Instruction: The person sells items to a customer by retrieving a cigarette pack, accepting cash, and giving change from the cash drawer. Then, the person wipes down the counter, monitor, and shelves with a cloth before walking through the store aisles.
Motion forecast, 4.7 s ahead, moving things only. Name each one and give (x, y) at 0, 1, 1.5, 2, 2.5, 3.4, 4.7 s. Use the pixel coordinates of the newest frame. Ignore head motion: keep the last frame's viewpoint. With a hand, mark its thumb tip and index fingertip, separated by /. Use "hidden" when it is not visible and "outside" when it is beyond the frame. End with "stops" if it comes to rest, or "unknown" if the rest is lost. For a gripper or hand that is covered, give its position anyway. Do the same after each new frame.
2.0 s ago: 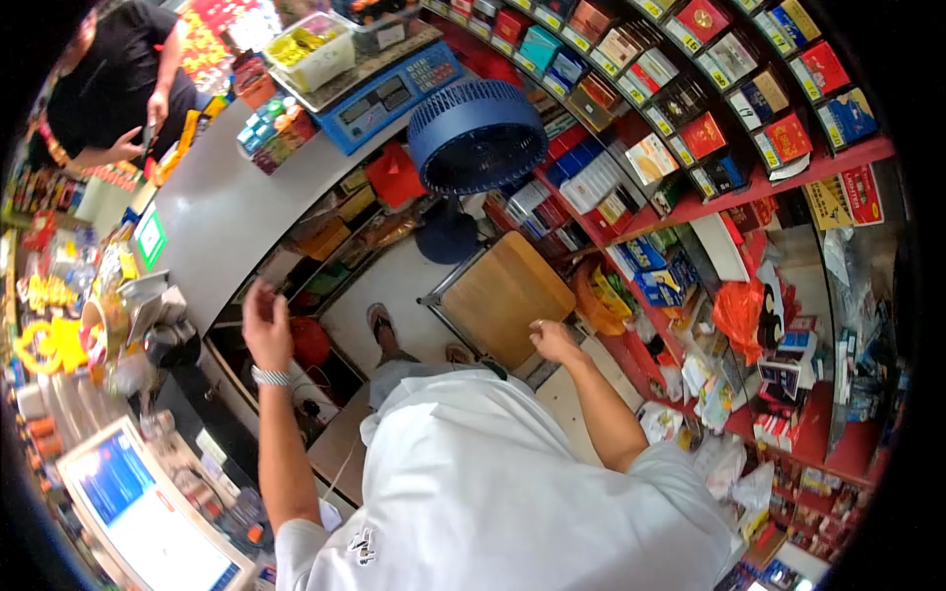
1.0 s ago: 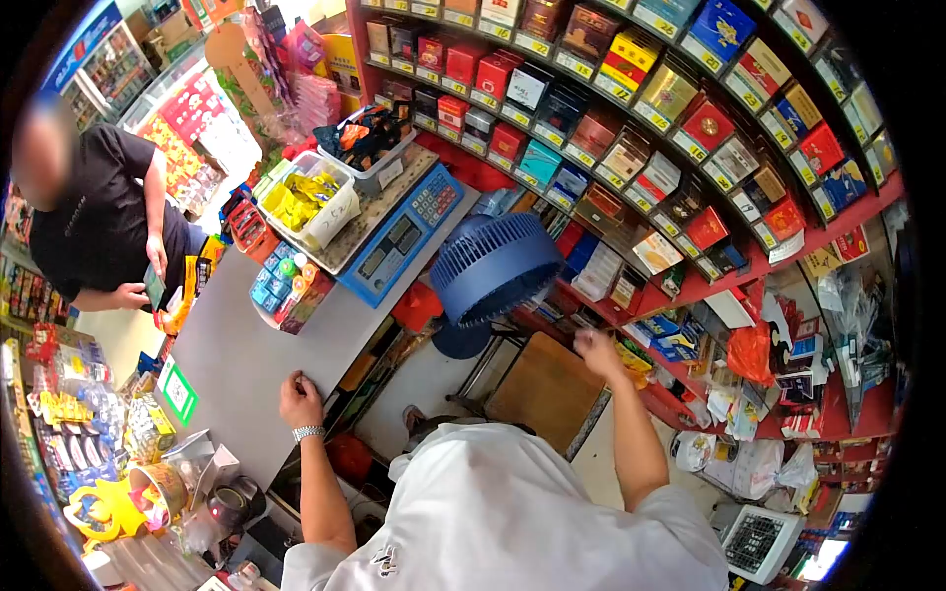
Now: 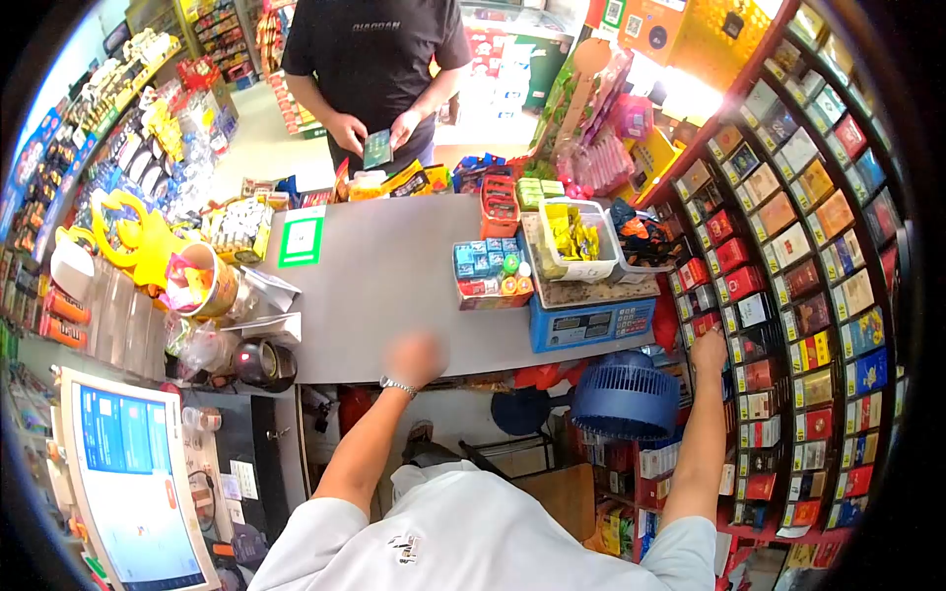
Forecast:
blue electric fan: (625, 399) (627, 400) (617, 392) (607, 396) (612, 396) (606, 414) (606, 402)
right hand: (703, 336)/(719, 322) (676, 416)/(682, 410) (643, 381)/(664, 368) (631, 393)/(655, 383) (632, 394)/(656, 382) (624, 417)/(651, 406) (623, 402)/(648, 390)

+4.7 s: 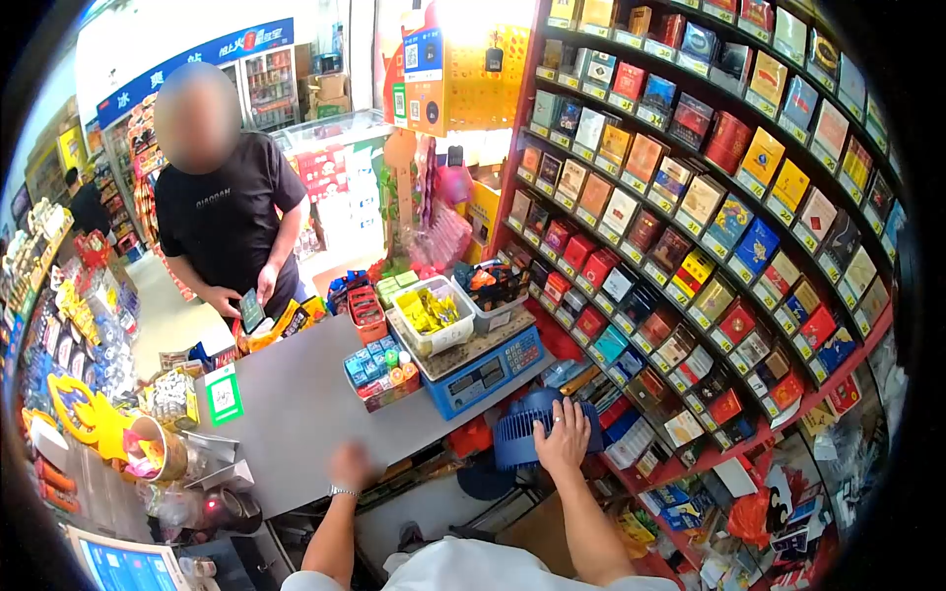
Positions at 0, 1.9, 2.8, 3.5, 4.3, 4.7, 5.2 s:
blue electric fan: (532, 428) (536, 426) (552, 420) stops
red cigarette pack: (817, 325) (817, 325) (817, 325) (817, 324) (803, 339) (365, 446) (274, 397)
left hand: (361, 450)/(360, 448) (364, 448)/(360, 451) (360, 447)/(357, 438) (352, 443)/(348, 436) (366, 444)/(363, 438) (363, 498)/(361, 491) (338, 573)/(332, 568)
right hand: (541, 421)/(558, 400) (539, 414)/(563, 392) (775, 342)/(791, 325) (819, 334)/(832, 304) (806, 353)/(815, 330) (364, 441)/(367, 430) (309, 426)/(307, 410)

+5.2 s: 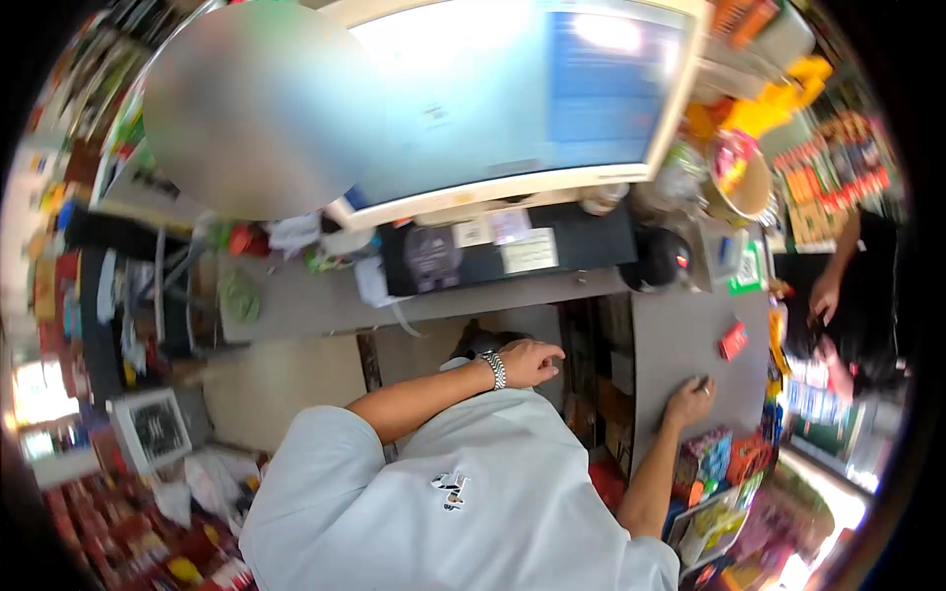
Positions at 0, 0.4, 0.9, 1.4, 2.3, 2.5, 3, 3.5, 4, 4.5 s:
green cleaning cloth: (241, 295) (241, 295) (245, 288) (264, 326) (235, 269) (240, 302) (337, 322) (424, 374) (358, 294) (622, 240)
clear plastic bottle with green label: hidden hidden (216, 237) (216, 237) (194, 355) (192, 367) (219, 289) (219, 268) stops
left hand: (553, 371)/(558, 357) (395, 379)/(391, 360) (251, 290)/(227, 277) (259, 347)/(243, 314) (199, 357)/(186, 348) (196, 370)/(185, 362) (224, 292)/(210, 279) (240, 316)/(233, 296) (336, 227)/(359, 204) (404, 299)/(389, 265)
right hand: (698, 377)/(710, 377) (700, 375)/(713, 375) (572, 395)/(582, 389) (257, 328)/(264, 315) (218, 259)/(229, 236) (220, 310)/(218, 290) (332, 348)/(332, 323) (443, 383)/(441, 366) (360, 331)/(365, 290) (610, 242)/(632, 225)

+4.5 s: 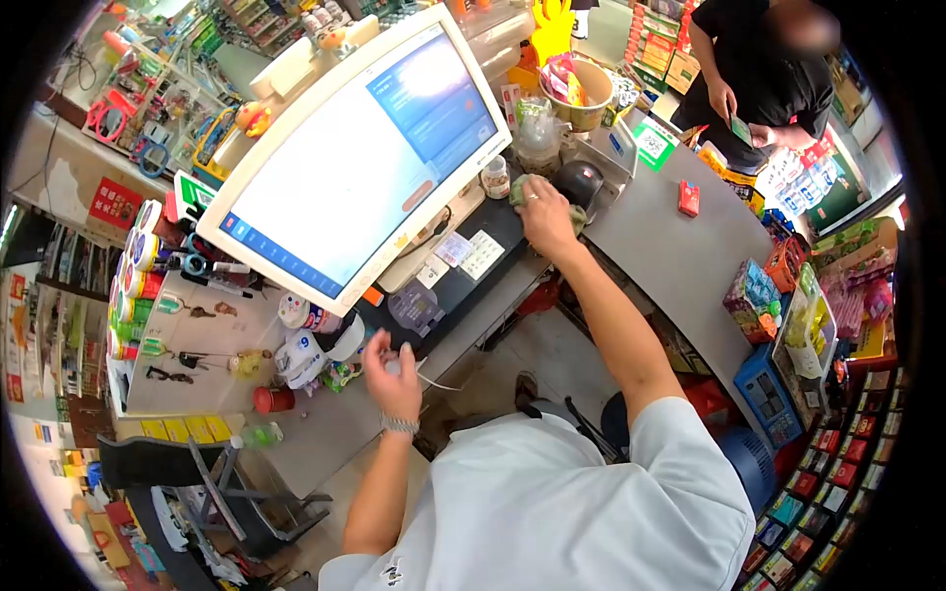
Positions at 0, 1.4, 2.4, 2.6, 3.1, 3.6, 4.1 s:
green cleaning cloth: (535, 198) (539, 185) (526, 216) (526, 206) (542, 270) (533, 319) (458, 285)
small clear jar with brown contents: (495, 177) (472, 296) (458, 276) (466, 264) (506, 184) stops
left hand: (411, 347)/(385, 331) (492, 300)/(457, 267) (477, 278)/(443, 249) (486, 266)/(452, 236) (523, 199)/(501, 161) (432, 304)/(396, 284) (414, 308)/(409, 311)
right hand: (527, 205)/(531, 181) (488, 176)/(474, 168) (496, 246)/(485, 222) (501, 225)/(493, 203) (561, 281)/(548, 262) (544, 304)/(530, 293) (476, 315)/(458, 288)

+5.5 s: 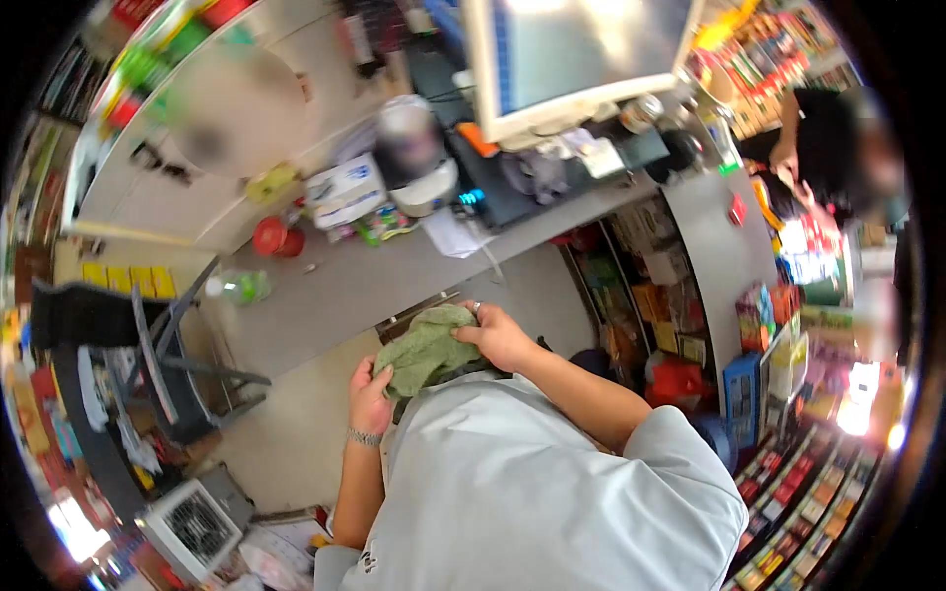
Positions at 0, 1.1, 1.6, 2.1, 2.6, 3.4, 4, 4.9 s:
green cleaning cloth: (427, 347) (609, 209) (627, 196) (530, 280) (342, 329) (332, 330) (319, 366) (121, 231)
left hand: (390, 367)/(388, 351) (451, 354)/(446, 340) (430, 364)/(423, 351) (403, 373)/(397, 359) (343, 416)/(336, 407) (298, 393)/(294, 380) (324, 410)/(320, 388) (49, 213)/(50, 189)
right hand: (456, 335)/(448, 317) (613, 214)/(618, 200) (629, 197)/(629, 184) (565, 268)/(553, 246) (346, 368)/(326, 346) (357, 354)/(336, 344) (321, 332)/(322, 323) (123, 237)/(122, 221)

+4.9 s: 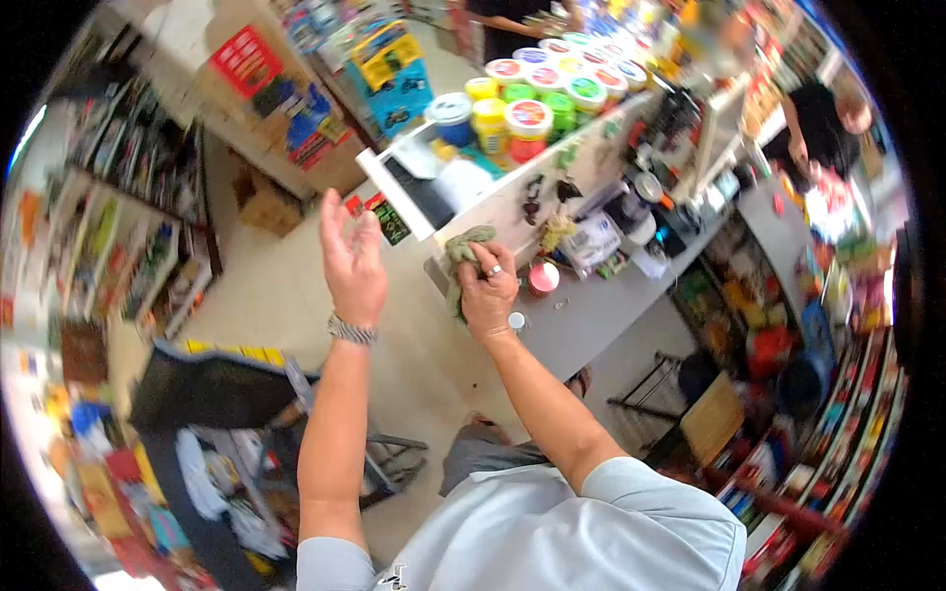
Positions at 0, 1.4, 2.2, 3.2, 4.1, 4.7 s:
green cleaning cloth: (466, 259) (505, 245) (489, 338) (497, 354) (664, 456) (682, 434)
pale purple banknote: hidden hidden (341, 173) (348, 274) (662, 423) (674, 398)
left hand: (368, 217)/(335, 193) (385, 165)/(374, 151) (309, 190)/(333, 182) (343, 257)/(355, 252) (655, 431)/(662, 381) (673, 404)/(680, 378)
right hand: (466, 265)/(474, 248) (504, 241)/(512, 233) (498, 322)/(498, 313) (520, 330)/(512, 327) (661, 440)/(657, 410) (696, 389)/(689, 392)

